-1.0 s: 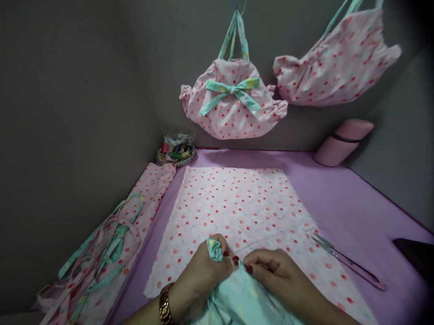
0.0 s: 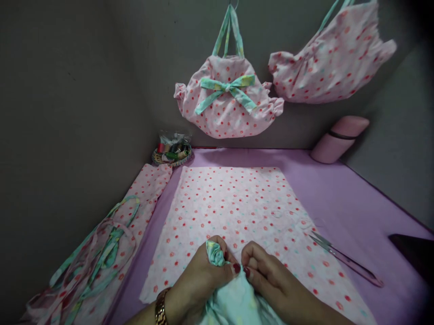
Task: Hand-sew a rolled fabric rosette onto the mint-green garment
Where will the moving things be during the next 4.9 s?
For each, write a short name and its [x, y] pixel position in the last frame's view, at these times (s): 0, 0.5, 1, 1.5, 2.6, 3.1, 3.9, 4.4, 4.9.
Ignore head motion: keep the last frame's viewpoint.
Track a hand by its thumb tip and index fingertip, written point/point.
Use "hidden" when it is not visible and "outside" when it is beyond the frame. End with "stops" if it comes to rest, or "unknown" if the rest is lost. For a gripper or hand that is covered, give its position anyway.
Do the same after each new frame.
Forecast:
mint-green garment with rolled fabric rosette: [235, 300] [236, 307] [239, 312] [254, 294] [234, 305] [241, 300] [250, 292] [253, 295] [256, 295]
sewing needle with pale thread: [241, 269] hidden hidden hidden hidden hidden [260, 236] [287, 195] [252, 247]
pink-handled thread snips: [344, 258] [344, 258] [344, 258] [383, 279] [389, 273] stops
left hand: [245, 268]/[225, 257] [240, 276]/[230, 263] [242, 284]/[236, 274] [240, 266]/[219, 256] [243, 277]/[225, 263] unknown
right hand: [243, 264]/[245, 274] [250, 274]/[242, 286] [253, 297]/[239, 295] [297, 241]/[287, 225] [246, 276]/[237, 286] unknown

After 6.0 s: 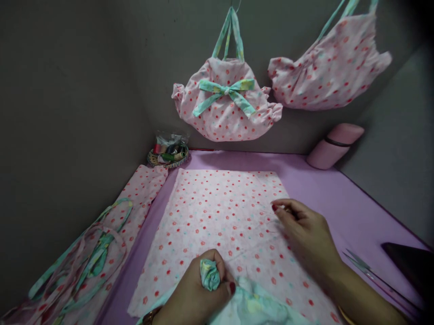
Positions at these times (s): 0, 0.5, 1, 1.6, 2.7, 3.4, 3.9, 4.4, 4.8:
mint-green garment with rolled fabric rosette: [247, 305] [245, 310] [235, 317] [232, 305] [236, 306] [237, 313] [238, 320] [234, 309] [234, 311]
sewing needle with pale thread: [279, 209] [261, 237] [238, 275] [238, 278] hidden hidden hidden [234, 275] [236, 281]
left hand: [241, 290]/[221, 279] [236, 277]/[218, 275] [228, 275]/[219, 272] [229, 274]/[217, 268] [220, 290]/[227, 298] [227, 282]/[224, 294] [228, 288]/[227, 302] [225, 269]/[219, 275] [233, 273]/[220, 275]
right hand: [275, 209]/[270, 206] [265, 279]/[273, 293] [246, 265]/[248, 282] [246, 284]/[240, 299] [248, 285]/[233, 266] [243, 285]/[235, 296] [241, 289]/[237, 302] [244, 285]/[233, 293] [246, 290]/[233, 300]

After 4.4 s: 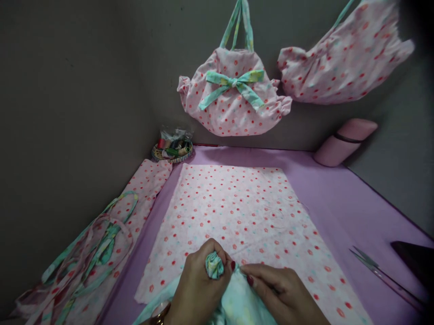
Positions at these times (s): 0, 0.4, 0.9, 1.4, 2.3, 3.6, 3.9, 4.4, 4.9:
mint-green garment with rolled fabric rosette: [239, 300] [239, 302] [240, 303] [237, 304] [235, 307] [237, 302] [237, 308] [233, 323] [236, 321]
sewing needle with pale thread: [239, 267] [241, 273] [243, 281] [242, 275] [240, 274] [242, 272] [242, 270] [240, 268] [238, 266]
left hand: [230, 262]/[225, 267] [239, 266]/[225, 266] [247, 274]/[225, 265] [245, 265]/[222, 263] [243, 270]/[221, 264] [246, 273]/[225, 263] [250, 282]/[227, 264] [240, 282]/[229, 268] [239, 279]/[227, 273]
right hand: [249, 278]/[237, 285] [252, 282]/[238, 291] [251, 285]/[249, 306] [248, 281]/[268, 307] [247, 280]/[251, 305] [245, 271]/[248, 289] [244, 273]/[248, 287] [246, 277]/[240, 288] [234, 254]/[238, 268]

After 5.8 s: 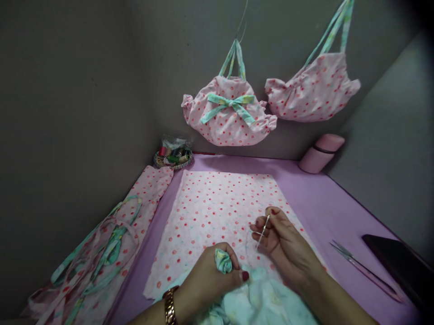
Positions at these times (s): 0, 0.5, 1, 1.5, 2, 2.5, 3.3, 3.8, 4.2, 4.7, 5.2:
mint-green garment with rolled fabric rosette: [250, 300] [252, 295] [252, 287] [253, 287] [252, 286] [254, 284] [246, 284] [239, 284] stops
sewing needle with pale thread: [263, 231] [256, 243] [249, 254] [262, 234] [272, 215] [280, 208] [258, 235] [242, 256] [242, 261] stops
left hand: [250, 278]/[237, 269] [247, 271]/[234, 261] [247, 273]/[234, 261] [247, 273]/[235, 264] [248, 275]/[235, 266] [247, 272]/[235, 263] [237, 261]/[229, 255] [233, 260]/[227, 254] stops
right hand: [266, 209]/[269, 214] [358, 158]/[342, 156] [251, 246]/[250, 249] [264, 229]/[259, 221] [267, 210]/[269, 217] [275, 210]/[275, 205] [264, 248]/[263, 249] [246, 256]/[250, 271] [248, 264]/[244, 276] [249, 265]/[240, 274] [250, 266]/[241, 280]

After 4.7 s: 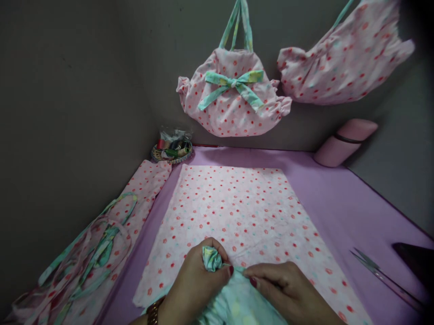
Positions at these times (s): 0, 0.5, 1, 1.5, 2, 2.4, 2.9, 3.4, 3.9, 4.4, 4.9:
mint-green garment with rolled fabric rosette: [237, 301] [238, 301] [243, 306] [239, 305] [240, 302] [239, 302] [240, 302] [240, 304] [241, 308] [243, 313] [241, 312]
sewing needle with pale thread: [241, 271] [240, 271] [240, 273] [239, 270] [241, 269] [240, 268] [240, 268] [242, 274] [244, 280] stops
left hand: [231, 271]/[226, 265] [231, 271]/[226, 266] [228, 284]/[234, 294] [231, 270]/[226, 272] [234, 267]/[223, 266] [234, 271]/[225, 270] [234, 270]/[224, 266] [239, 276]/[227, 268] [247, 287]/[229, 271] [253, 293]/[230, 274] [251, 289]/[230, 271]
right hand: [252, 278]/[240, 286] [252, 280]/[241, 294] [248, 279]/[241, 295] [249, 278]/[237, 288] [251, 277]/[237, 283] [251, 279]/[237, 281] [251, 278]/[237, 280] [252, 281]/[241, 292] [252, 285]/[249, 307] [246, 288]/[258, 318] [247, 284]/[247, 299]

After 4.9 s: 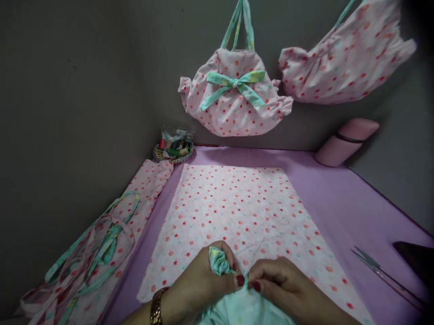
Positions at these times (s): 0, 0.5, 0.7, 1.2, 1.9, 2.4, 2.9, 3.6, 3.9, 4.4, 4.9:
mint-green garment with rolled fabric rosette: [243, 307] [242, 313] [239, 316] [248, 305] [257, 305] [256, 307] [259, 310] [258, 309] [257, 310] [245, 300] [242, 299]
sewing needle with pale thread: [245, 278] hidden hidden hidden [261, 255] [270, 235] [268, 245] [311, 216] [307, 212] hidden hidden
left hand: [252, 285]/[232, 268] [252, 280]/[231, 264] [247, 285]/[233, 268] [238, 283]/[236, 274] [244, 277]/[235, 269] [245, 280]/[235, 272] [244, 281]/[236, 271] [246, 284]/[235, 273] [246, 281]/[235, 271] [239, 265]/[226, 261] [235, 263]/[225, 260]
right hand: [249, 280]/[249, 295] [249, 268]/[245, 269] [247, 279]/[241, 291] [283, 289]/[271, 301] [262, 255]/[256, 251] [282, 233]/[283, 234] [271, 247]/[263, 238] [308, 211]/[310, 216] [300, 222]/[299, 213] [265, 272]/[268, 285] [251, 270]/[255, 284]

